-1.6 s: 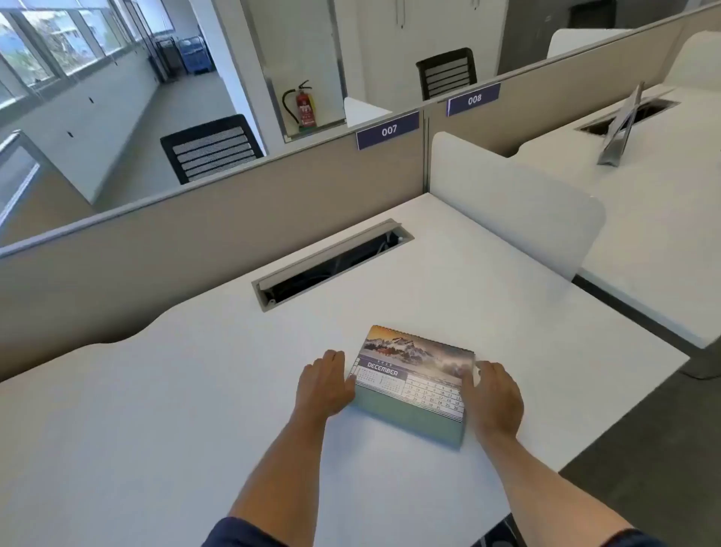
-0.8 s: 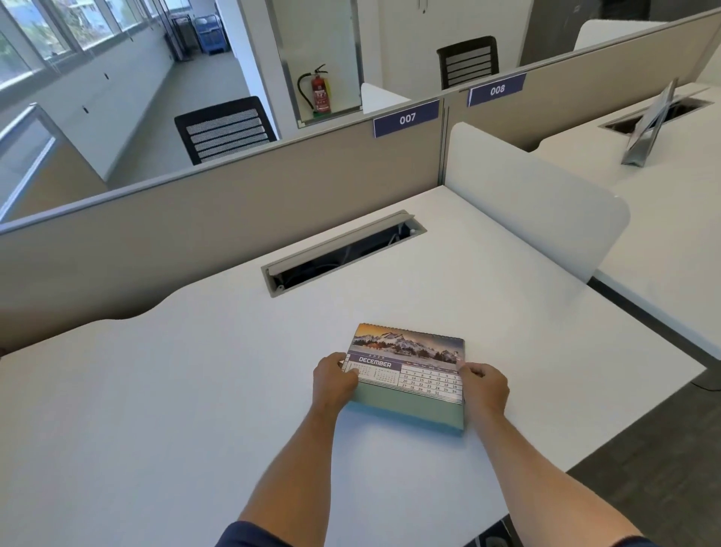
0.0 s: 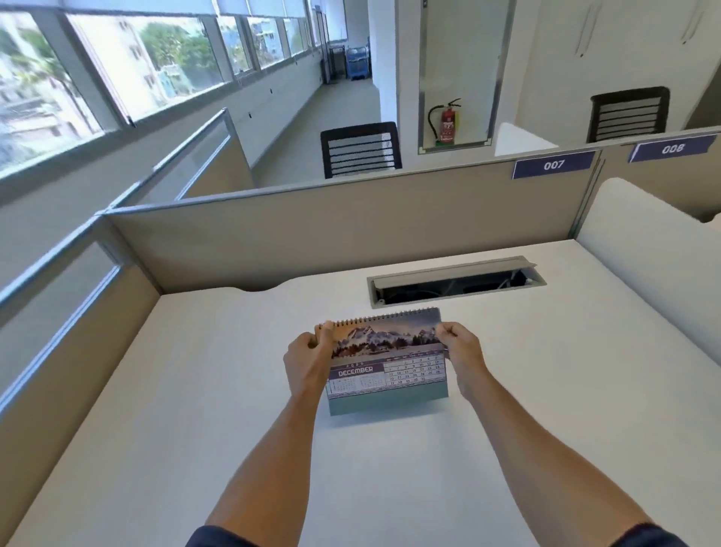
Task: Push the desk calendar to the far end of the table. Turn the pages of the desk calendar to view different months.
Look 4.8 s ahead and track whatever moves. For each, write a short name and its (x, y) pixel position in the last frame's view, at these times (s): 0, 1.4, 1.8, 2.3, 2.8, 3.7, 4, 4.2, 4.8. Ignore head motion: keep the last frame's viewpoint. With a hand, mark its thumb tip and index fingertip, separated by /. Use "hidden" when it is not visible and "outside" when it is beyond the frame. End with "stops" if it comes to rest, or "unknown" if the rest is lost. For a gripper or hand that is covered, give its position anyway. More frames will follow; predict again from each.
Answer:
spiral-bound desk calendar: (385, 361) (324, 313) stops
left hand: (326, 324)/(324, 355) (260, 301)/(273, 316) (260, 298)/(267, 323) (262, 298)/(271, 319) (263, 300)/(271, 321) (263, 301)/(275, 317) (243, 301)/(271, 316) (240, 294)/(269, 312) (271, 311)/(271, 313)
right hand: (436, 330)/(433, 338) (353, 268)/(360, 279) (357, 268)/(371, 276) (357, 271)/(363, 280) (358, 272)/(361, 278) (362, 279)/(351, 254) (374, 281)/(361, 270) (379, 276)/(367, 272) (364, 267)/(375, 280)

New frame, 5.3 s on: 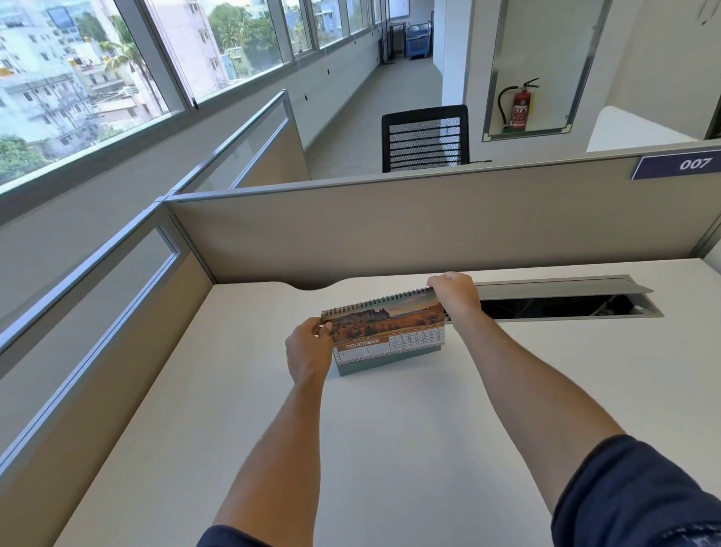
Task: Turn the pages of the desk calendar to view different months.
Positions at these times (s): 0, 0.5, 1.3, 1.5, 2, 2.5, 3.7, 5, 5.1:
right hand: (432, 287)/(443, 292) (448, 289)/(430, 277) (432, 279)/(446, 298) (434, 279)/(449, 307) (426, 278)/(438, 302) (427, 274)/(445, 299) (421, 291)/(423, 280) (440, 279)/(451, 302) (441, 279)/(451, 308)

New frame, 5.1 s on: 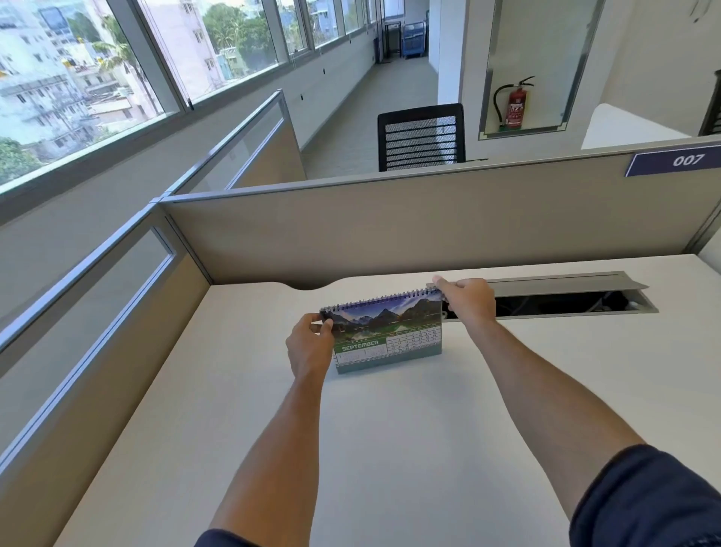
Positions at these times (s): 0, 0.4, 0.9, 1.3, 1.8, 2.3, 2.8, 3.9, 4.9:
right hand: (437, 277)/(448, 306) (434, 277)/(447, 299) (429, 288)/(427, 290) (441, 301)/(428, 288) (434, 295)/(432, 285) (433, 281)/(454, 296) (430, 287)/(446, 297) (434, 287)/(435, 294) (448, 294)/(426, 287)

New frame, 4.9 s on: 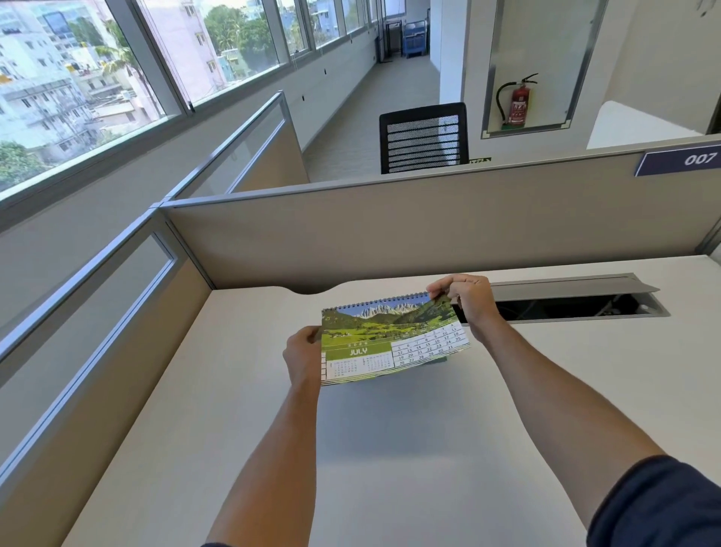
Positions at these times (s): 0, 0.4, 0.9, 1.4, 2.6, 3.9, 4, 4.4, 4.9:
left hand: (325, 340)/(333, 336) (307, 320)/(326, 328) (323, 317)/(326, 323) (325, 320)/(324, 324) (340, 353)/(327, 345) (332, 350)/(330, 338) (338, 341)/(329, 334) (339, 333)/(333, 333) (337, 334)/(334, 334)
right hand: (453, 300)/(430, 293) (443, 293)/(433, 285) (438, 281)/(463, 304) (441, 282)/(455, 302) (449, 299)/(455, 323) (442, 278)/(455, 302) (441, 278)/(456, 301) (439, 283)/(442, 302) (440, 297)/(429, 277)

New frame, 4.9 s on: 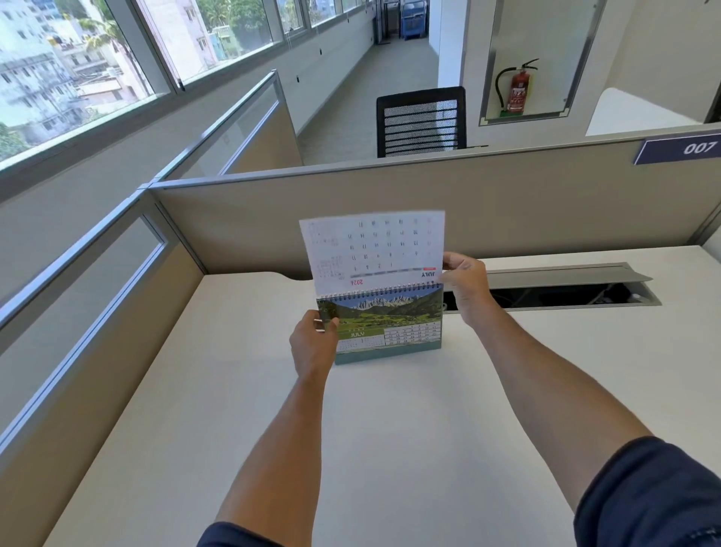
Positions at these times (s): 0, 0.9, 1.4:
left hand: (332, 320)/(328, 320) (316, 298)/(323, 312) (319, 296)/(326, 311)
right hand: (436, 283)/(425, 263) (439, 270)/(447, 300) (432, 267)/(433, 292)

